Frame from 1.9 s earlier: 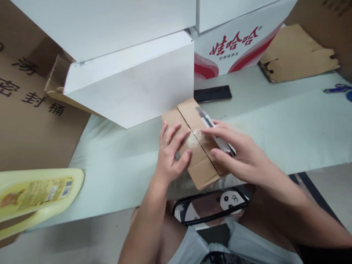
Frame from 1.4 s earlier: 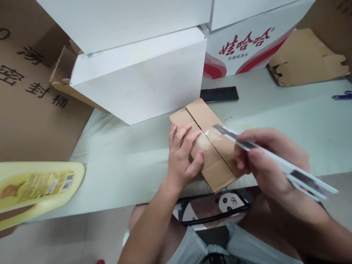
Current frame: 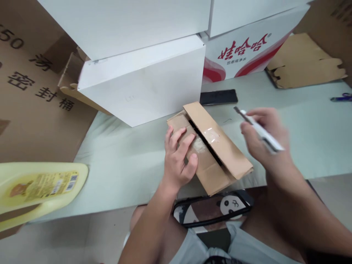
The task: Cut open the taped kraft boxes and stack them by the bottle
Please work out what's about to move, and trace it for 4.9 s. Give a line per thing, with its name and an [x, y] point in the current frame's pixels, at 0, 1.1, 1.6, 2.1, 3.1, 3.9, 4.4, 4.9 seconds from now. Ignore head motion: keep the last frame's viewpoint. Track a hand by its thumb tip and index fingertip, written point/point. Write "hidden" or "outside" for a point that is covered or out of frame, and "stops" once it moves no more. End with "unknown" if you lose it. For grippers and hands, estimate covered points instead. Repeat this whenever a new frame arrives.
small taped kraft box: [209, 148] [209, 150] [209, 150] [209, 150] [208, 150] [195, 152] [177, 156] [173, 146]
silver utility knife: [260, 131] hidden hidden hidden hidden [223, 139] stops
left hand: [195, 153]/[197, 136] [193, 153]/[195, 135] [192, 152]/[196, 135] [193, 152]/[196, 136] [191, 152]/[196, 137] [178, 146]/[174, 132] [154, 147]/[147, 125] [139, 144]/[134, 134]
right hand: [242, 125]/[242, 121] [220, 144]/[215, 137] [220, 144]/[215, 136] [220, 145]/[215, 137] [219, 145]/[214, 138] [218, 147]/[205, 132] [208, 160]/[196, 148] [217, 154]/[204, 141]

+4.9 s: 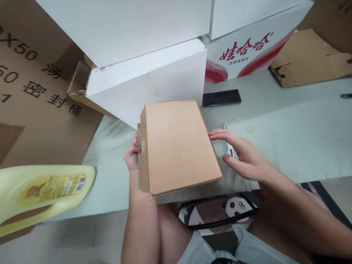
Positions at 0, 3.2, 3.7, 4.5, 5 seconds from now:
small taped kraft box: [177, 148] [217, 190] [182, 133] [183, 131] [186, 132]
right hand: [221, 156]/[207, 143] [229, 139]/[227, 131] [254, 120]/[245, 118] [227, 153]/[237, 108] [227, 148]/[243, 107]

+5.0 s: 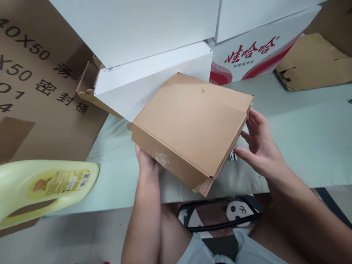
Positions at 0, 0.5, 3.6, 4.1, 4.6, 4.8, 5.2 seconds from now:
small taped kraft box: [190, 132] [189, 132] [183, 137] [182, 138] [187, 139] [190, 137] [186, 123]
right hand: [230, 149]/[248, 109] [227, 150]/[244, 111] [226, 143]/[225, 149] [225, 134]/[225, 139] [231, 129]/[230, 136] [229, 130]/[230, 136] [229, 152]/[229, 159]

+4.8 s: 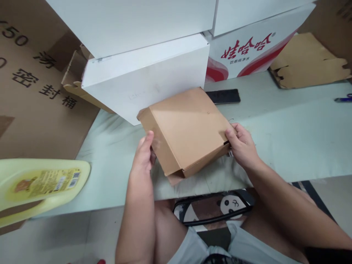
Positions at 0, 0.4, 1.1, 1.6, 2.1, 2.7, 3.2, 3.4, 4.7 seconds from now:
small taped kraft box: [186, 133] [182, 119] [190, 116] [202, 121] [203, 125] [208, 126] [201, 126] [186, 130] [188, 145]
left hand: [153, 130]/[157, 131] [144, 126]/[150, 126] [168, 130]/[167, 129] [180, 133]/[180, 134] [177, 131]/[178, 135] [181, 133]/[190, 139] [169, 131]/[183, 135] [153, 131]/[158, 130] [160, 137]/[158, 139]
right hand: [224, 127]/[225, 132] [225, 148]/[224, 155] [191, 180]/[195, 171] [193, 171]/[201, 171] [195, 174]/[202, 172] [198, 170]/[201, 174] [212, 166]/[213, 176] [233, 144]/[232, 153] [212, 141]/[214, 132]

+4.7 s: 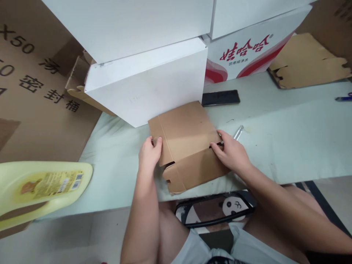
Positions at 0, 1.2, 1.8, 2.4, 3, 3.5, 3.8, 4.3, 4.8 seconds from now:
small taped kraft box: [188, 147] [172, 121] [186, 123] [190, 151] [243, 141] [320, 87] outside [306, 65] [306, 65]
left hand: [160, 138]/[159, 140] [141, 135]/[142, 132] [135, 130]/[136, 126] [153, 133]/[150, 129] [180, 136]/[178, 131] [195, 146]/[183, 156] [196, 148]/[185, 155] [188, 148]/[177, 156] [140, 144]/[130, 160]
right hand: [212, 142]/[215, 133] [231, 139]/[222, 129] [231, 142]/[220, 133] [237, 164]/[224, 161] [256, 198]/[248, 178] unknown

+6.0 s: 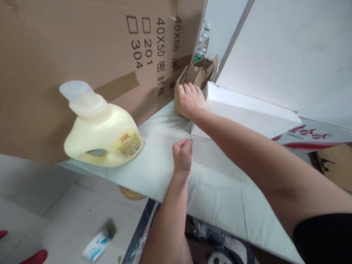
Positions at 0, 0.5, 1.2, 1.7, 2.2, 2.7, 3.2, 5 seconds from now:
silver utility knife: [281, 188] [281, 188] [281, 188] [281, 188] [281, 188] [281, 188] [281, 188] [327, 191]
open narrow kraft box: [188, 92] [187, 90] [231, 178] [262, 178] [264, 177] [271, 174] [272, 172] [266, 185]
left hand: [192, 141]/[183, 153] [183, 140]/[175, 155] [169, 138]/[170, 141] [236, 156]/[242, 152] [230, 162]/[245, 156] [243, 160]/[247, 149] [252, 169]/[252, 150] [246, 162]/[241, 153]
right hand: [182, 103]/[178, 90] [181, 103]/[175, 102] [275, 198]/[269, 205] [299, 195]/[290, 194] [293, 195]/[277, 185] [303, 196]/[308, 185] [315, 211]/[278, 192] [350, 198]/[329, 196]

